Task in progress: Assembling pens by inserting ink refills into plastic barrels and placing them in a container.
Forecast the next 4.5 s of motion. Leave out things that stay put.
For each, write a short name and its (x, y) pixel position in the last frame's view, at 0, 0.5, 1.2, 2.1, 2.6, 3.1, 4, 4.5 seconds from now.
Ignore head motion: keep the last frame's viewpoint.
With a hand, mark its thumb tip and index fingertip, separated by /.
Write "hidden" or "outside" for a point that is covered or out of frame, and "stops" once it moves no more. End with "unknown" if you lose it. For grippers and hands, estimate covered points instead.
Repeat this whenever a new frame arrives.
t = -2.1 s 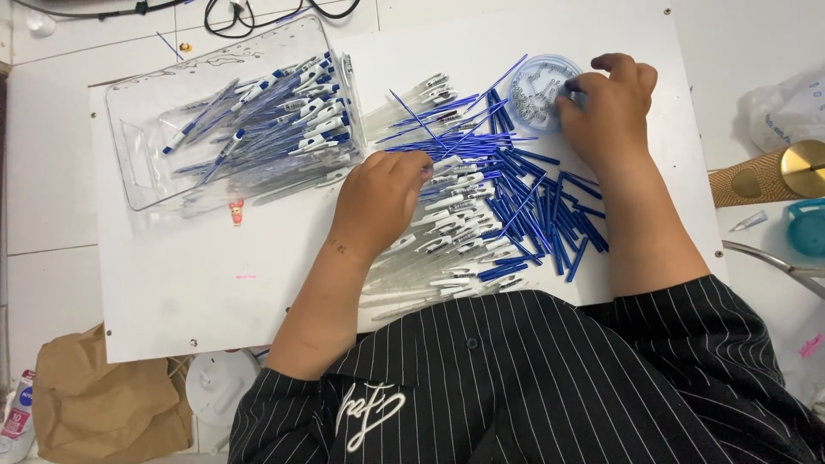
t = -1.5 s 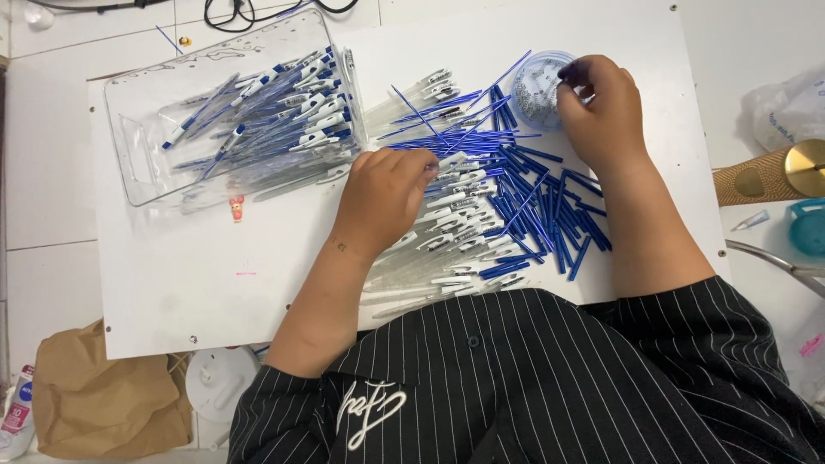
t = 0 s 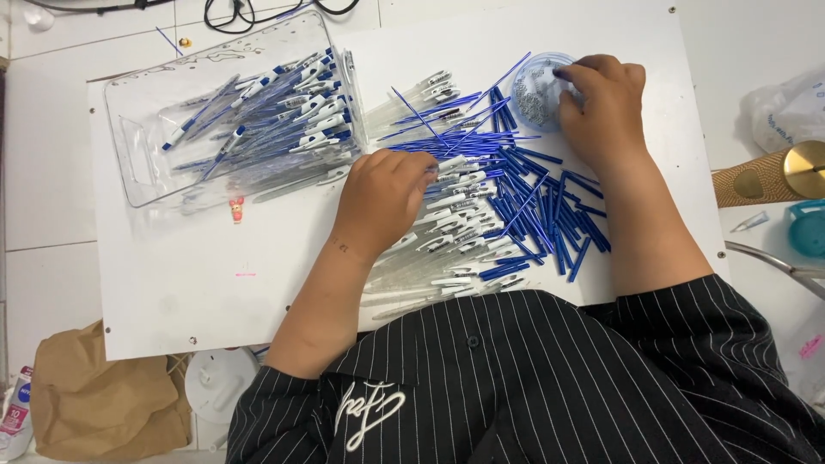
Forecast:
thin blue ink refill: hidden hidden hidden (484, 122) (491, 131) (527, 111) (526, 113) (468, 144)
left hand: (430, 177)/(433, 164) (424, 173)/(430, 162) (434, 172)/(440, 156) (424, 165)/(427, 148) stops
right hand: (572, 98)/(561, 75) (573, 81)/(571, 72) (490, 158)/(483, 149) (512, 145)/(507, 138) (534, 120)/(529, 114) (586, 84)/(578, 85) (582, 85)/(577, 86) (515, 138)/(513, 86)

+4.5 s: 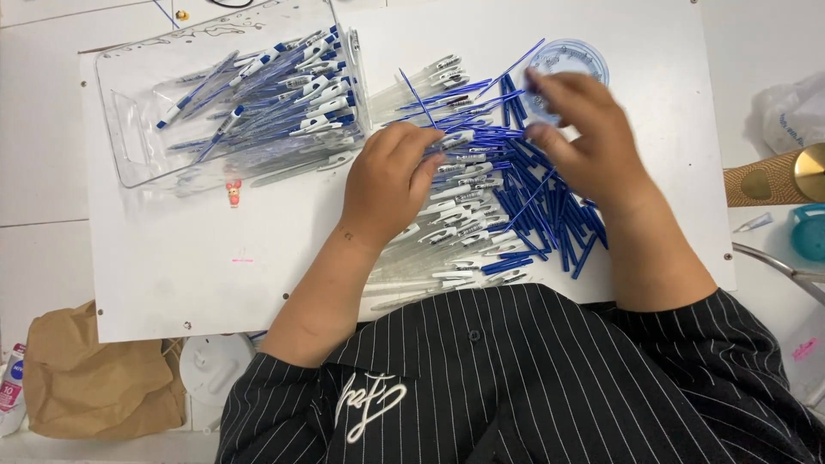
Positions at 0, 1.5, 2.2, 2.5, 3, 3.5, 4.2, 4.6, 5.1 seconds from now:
clear pen barrel with white clip: (440, 143) (448, 148) (453, 158) (452, 157) (450, 159) (449, 157) (381, 104) hidden hidden
dark blue pen plunger: hidden (509, 137) (497, 153) (496, 153) (497, 155) (496, 152) hidden hidden hidden
left hand: (440, 158)/(442, 136) (451, 161)/(452, 141) (449, 167)/(454, 150) (450, 168)/(456, 148) (448, 168)/(452, 149) (442, 168)/(450, 134) (388, 109)/(384, 97) (342, 105)/(346, 88) (435, 178)/(432, 178)
right hand: (529, 126)/(529, 71) (525, 144)/(521, 134) (506, 148)/(500, 144) (505, 146)/(498, 144) (508, 151)/(508, 144) (508, 151)/(506, 137) (533, 112)/(539, 90) (558, 90)/(557, 79) (565, 97)/(569, 84)

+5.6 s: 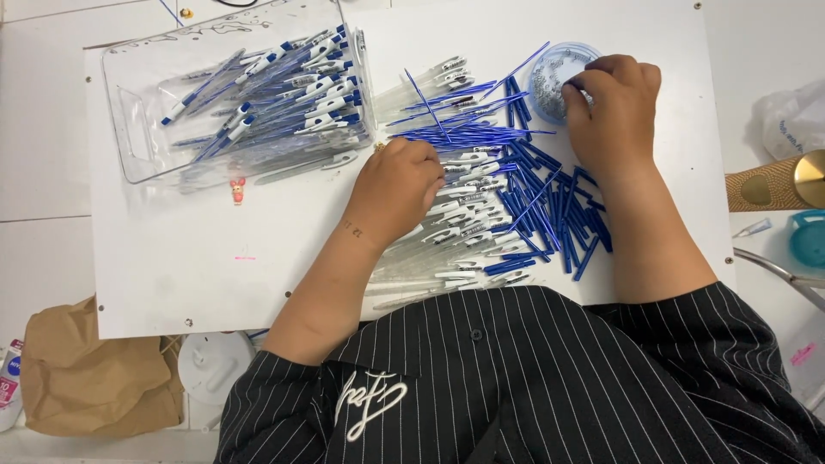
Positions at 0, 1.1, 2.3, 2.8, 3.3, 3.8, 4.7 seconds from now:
clear pen barrel with white clip: (445, 157) (443, 134) (421, 112) (440, 125) (440, 128) (455, 141) (451, 136)
thin blue ink refill: hidden hidden hidden (481, 135) (544, 93) (512, 125) hidden
left hand: (437, 180)/(438, 179) (425, 154)/(431, 144) (420, 133)/(412, 122) (430, 141)/(425, 130) (423, 151)/(429, 125) (443, 157)/(451, 136) (440, 152)/(441, 136)
right hand: (573, 90)/(573, 84) (536, 127)/(531, 121) (497, 157)/(490, 135) (513, 143)/(508, 131) (605, 71)/(593, 75) (542, 119)/(529, 105) (540, 163)/(541, 140)

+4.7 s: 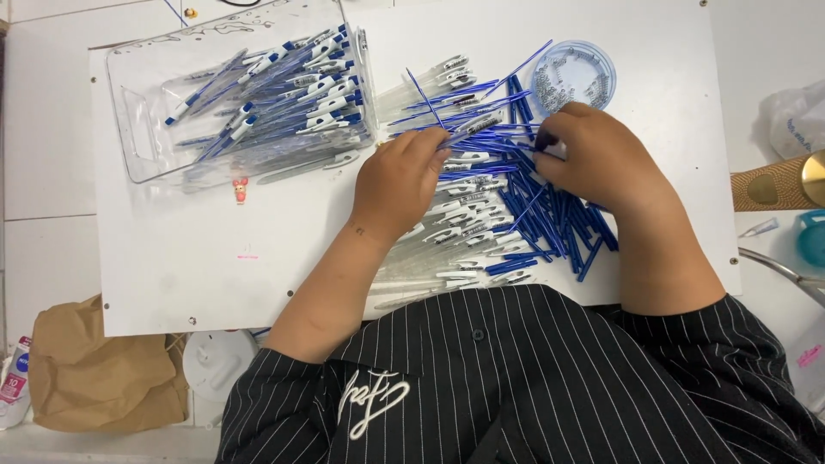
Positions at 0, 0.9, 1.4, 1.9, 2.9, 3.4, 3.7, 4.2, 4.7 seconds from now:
clear pen barrel with white clip: (454, 135) (466, 151) (466, 148) (468, 152) (294, 62) (276, 73) stops
dark blue pen plunger: (531, 147) (529, 140) (531, 137) (530, 136) (334, 19) (297, 24) stops
left hand: (443, 152)/(443, 135) (446, 166)/(459, 143) (441, 160)/(462, 136) (446, 161)/(465, 140) (285, 83)/(287, 66) (431, 162)/(437, 141) (431, 176)/(435, 168) (418, 173)/(419, 166) (429, 170)/(430, 159)
right hand: (543, 162)/(544, 139) (525, 147)/(527, 138) (528, 139)/(529, 117) (530, 131)/(528, 136) (601, 80)/(597, 61) (598, 77)/(598, 66) (576, 96)/(581, 87) (578, 100)/(580, 91) (578, 93)/(581, 84)

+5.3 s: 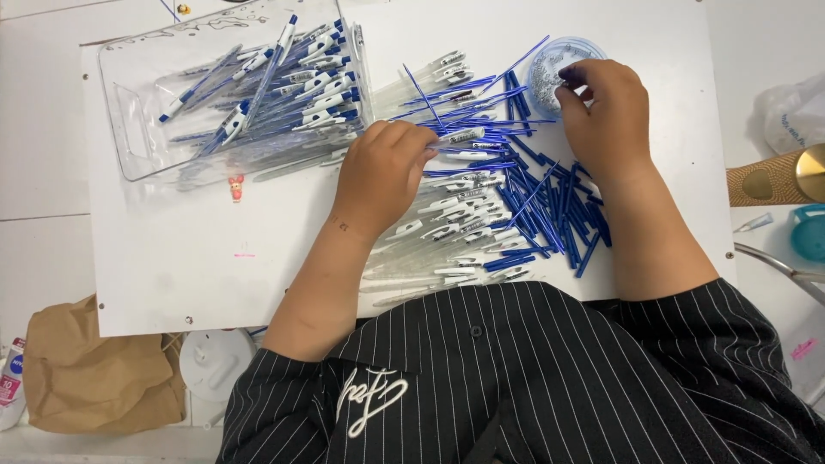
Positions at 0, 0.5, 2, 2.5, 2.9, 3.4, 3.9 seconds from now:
thin blue ink refill: hidden hidden (493, 125) (512, 118) (563, 99) (502, 128) hidden
right hand: (565, 94)/(561, 76) (571, 102)/(563, 81) (527, 132)/(528, 116) (551, 107)/(546, 101) (631, 75)/(633, 68) (533, 126)/(526, 101) (546, 161)/(536, 141)

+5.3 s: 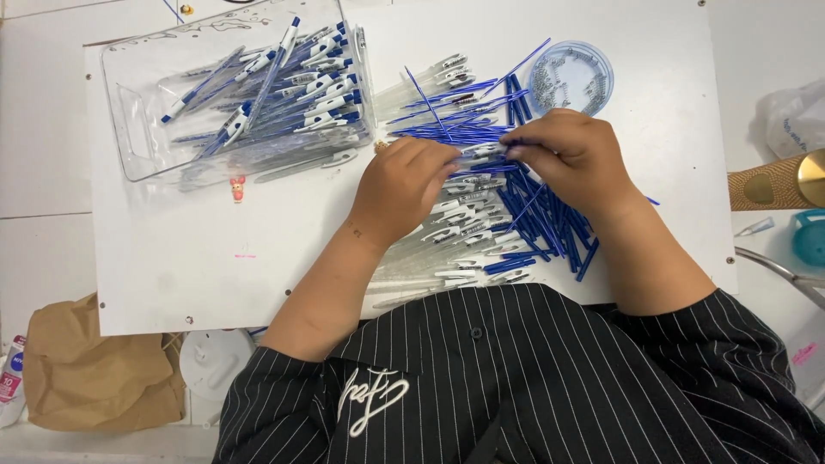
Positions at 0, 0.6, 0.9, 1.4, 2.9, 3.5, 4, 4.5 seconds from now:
clear pen barrel with white clip: (459, 156) (462, 152) (465, 156) (470, 161) (340, 71) stops
left hand: (453, 166)/(458, 152) (455, 160)/(459, 142) (458, 164)/(462, 152) (458, 166)/(465, 159) (451, 198)/(447, 184) (432, 191)/(415, 186) (435, 181)/(436, 177) (449, 195)/(432, 179)
right hand: (512, 148)/(508, 139) (524, 132)/(520, 126) (519, 132)/(521, 139) (528, 123)/(523, 154) (627, 58)/(578, 68) (571, 100)/(572, 93) (576, 95)/(578, 89) (583, 96)/(575, 88)

